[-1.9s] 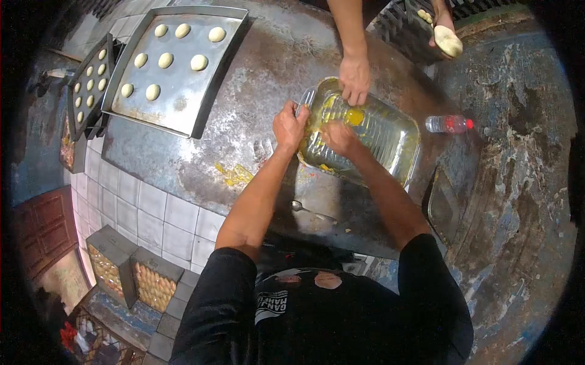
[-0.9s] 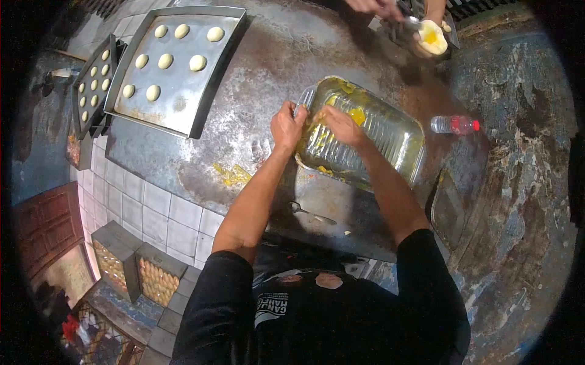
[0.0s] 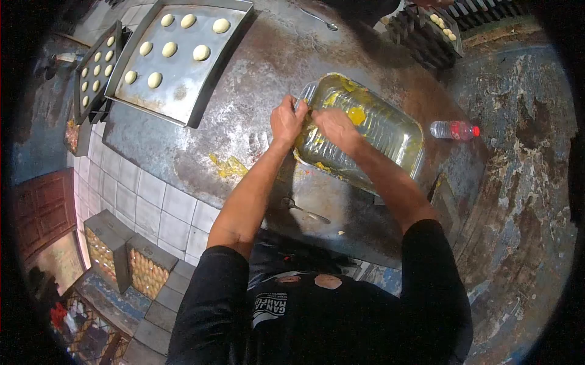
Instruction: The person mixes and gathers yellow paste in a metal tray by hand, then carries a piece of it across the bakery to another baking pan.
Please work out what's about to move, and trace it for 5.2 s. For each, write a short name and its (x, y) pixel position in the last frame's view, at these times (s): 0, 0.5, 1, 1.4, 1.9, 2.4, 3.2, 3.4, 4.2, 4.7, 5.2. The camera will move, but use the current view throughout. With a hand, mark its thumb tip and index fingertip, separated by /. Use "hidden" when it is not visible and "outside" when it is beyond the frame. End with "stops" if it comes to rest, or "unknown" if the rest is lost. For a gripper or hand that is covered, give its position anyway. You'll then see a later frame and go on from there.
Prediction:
right hand: (318, 121)/(319, 119) (326, 127)/(326, 125) (337, 133)/(336, 129) (326, 130)/(323, 124) (325, 130)/(322, 125) (330, 134)/(327, 130) (324, 128)/(325, 130) (323, 126)/(321, 128) (323, 135)/(321, 135) (319, 137)/(316, 136) (317, 140)/(320, 140)

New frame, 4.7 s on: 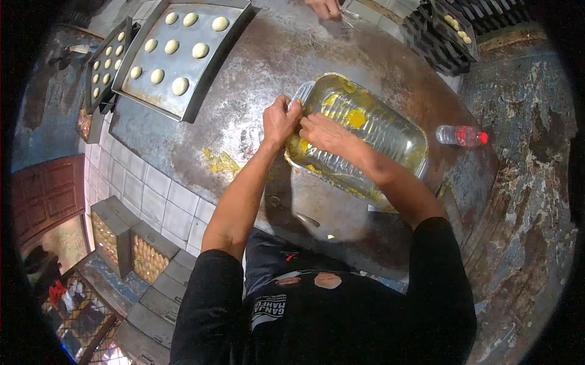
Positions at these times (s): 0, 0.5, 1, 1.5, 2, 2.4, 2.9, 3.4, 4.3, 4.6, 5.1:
right hand: (309, 137)/(307, 135) (308, 139)/(311, 139) (328, 146)/(327, 142) (350, 147)/(346, 143) (363, 144)/(361, 141) (328, 147)/(324, 143) (320, 148)/(321, 144) (322, 150)/(325, 150) (335, 172)/(329, 164) (327, 174)/(324, 170) (323, 173)/(319, 168)

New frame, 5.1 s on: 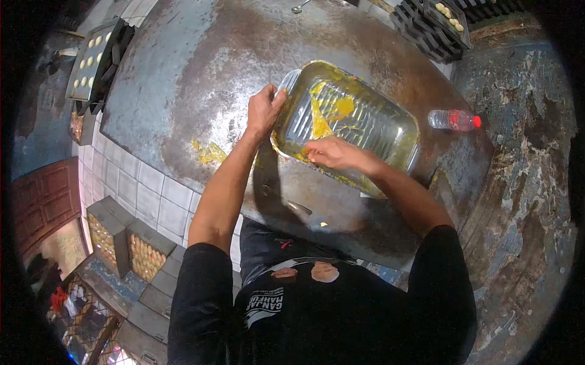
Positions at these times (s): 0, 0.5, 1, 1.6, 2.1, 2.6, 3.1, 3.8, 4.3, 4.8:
ribbed steel tray with handles: (346, 127) (345, 129) (345, 129) (345, 129) (345, 131) (344, 135) (343, 136) (343, 135) (345, 142) (343, 141)
left hand: (285, 91)/(275, 99) (285, 91)/(275, 99) (285, 91)/(274, 98) (285, 91)/(275, 99) (287, 91)/(277, 98) (289, 91)/(279, 96) (291, 92)/(280, 96) (323, 131)/(310, 129) (326, 127)/(310, 130) (318, 134)/(307, 131)
right hand: (312, 159)/(308, 154) (314, 152)/(314, 147) (311, 150)/(305, 145) (302, 152)/(300, 147) (318, 136)/(313, 130) (312, 160)/(308, 159) (312, 161)/(311, 161) (349, 176)/(347, 169) (405, 183)/(427, 176) (404, 179)/(425, 175)

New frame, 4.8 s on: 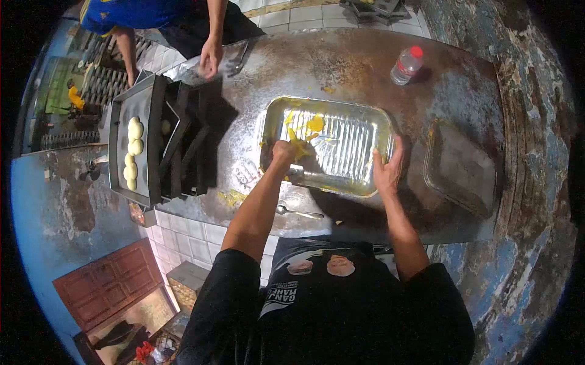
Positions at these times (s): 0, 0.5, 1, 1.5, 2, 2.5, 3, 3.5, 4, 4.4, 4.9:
ribbed steel tray with handles: (326, 145) (323, 142) (321, 142) (321, 141) stops
metal spoon: (298, 213) (298, 213) (298, 213) (298, 213) (298, 213) (298, 213) (296, 213) (300, 215) (322, 132) (302, 126) (350, 130)
lump of yellow paste: (315, 123) (315, 123) (315, 123) (315, 123) (315, 123) (315, 123) (315, 123) (315, 123) (315, 123) (297, 119) (337, 115)
left hand: (302, 150)/(295, 151) (295, 155)/(297, 148) (290, 150)/(294, 149) (290, 143)/(293, 143) (283, 142)/(285, 141) (289, 144)/(291, 144) stops
right hand: (375, 151)/(399, 136) (371, 147)/(394, 131) (370, 143)/(392, 127) (368, 143)/(389, 125) (363, 142)/(383, 124) (363, 140)/(382, 121) (309, 219)/(307, 214) (311, 221)/(309, 217) (330, 138)/(334, 140) (310, 130)/(312, 130) (360, 144)/(358, 146)

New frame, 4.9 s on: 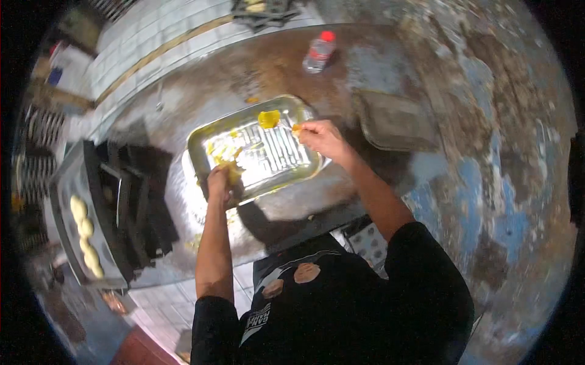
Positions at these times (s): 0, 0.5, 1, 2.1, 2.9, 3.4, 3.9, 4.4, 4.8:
metal spoon: (287, 126) (416, 124) (410, 131) (225, 141) (222, 151) (265, 132) (413, 138) (321, 195) (305, 201)
lump of yellow paste: (269, 119) (404, 110) (402, 122) stops
right hand: (302, 134)/(300, 137) (420, 132)/(419, 128) (411, 135)/(410, 137) (230, 139)/(231, 139) (228, 152)/(231, 151) (282, 141)/(279, 146) (423, 142)/(425, 139) (337, 200)/(330, 194) (306, 205)/(301, 194)

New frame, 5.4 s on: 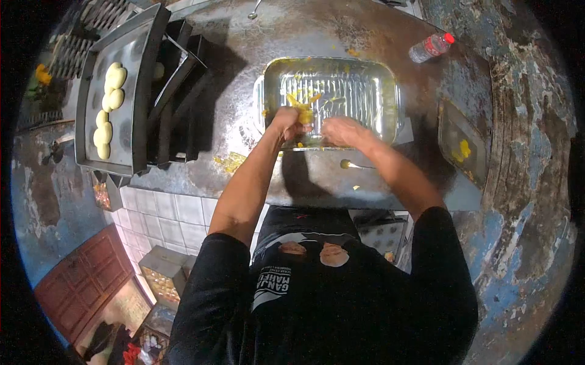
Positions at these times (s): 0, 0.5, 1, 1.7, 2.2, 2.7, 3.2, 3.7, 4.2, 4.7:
right hand: (331, 137)/(329, 134) (324, 134)/(321, 133) (323, 137)/(317, 137) (312, 138)/(308, 133) (306, 136)/(308, 135) (305, 132)/(306, 133) (308, 130)/(311, 128) (309, 131)/(310, 128) (312, 131)/(312, 125) (314, 133)/(313, 124)

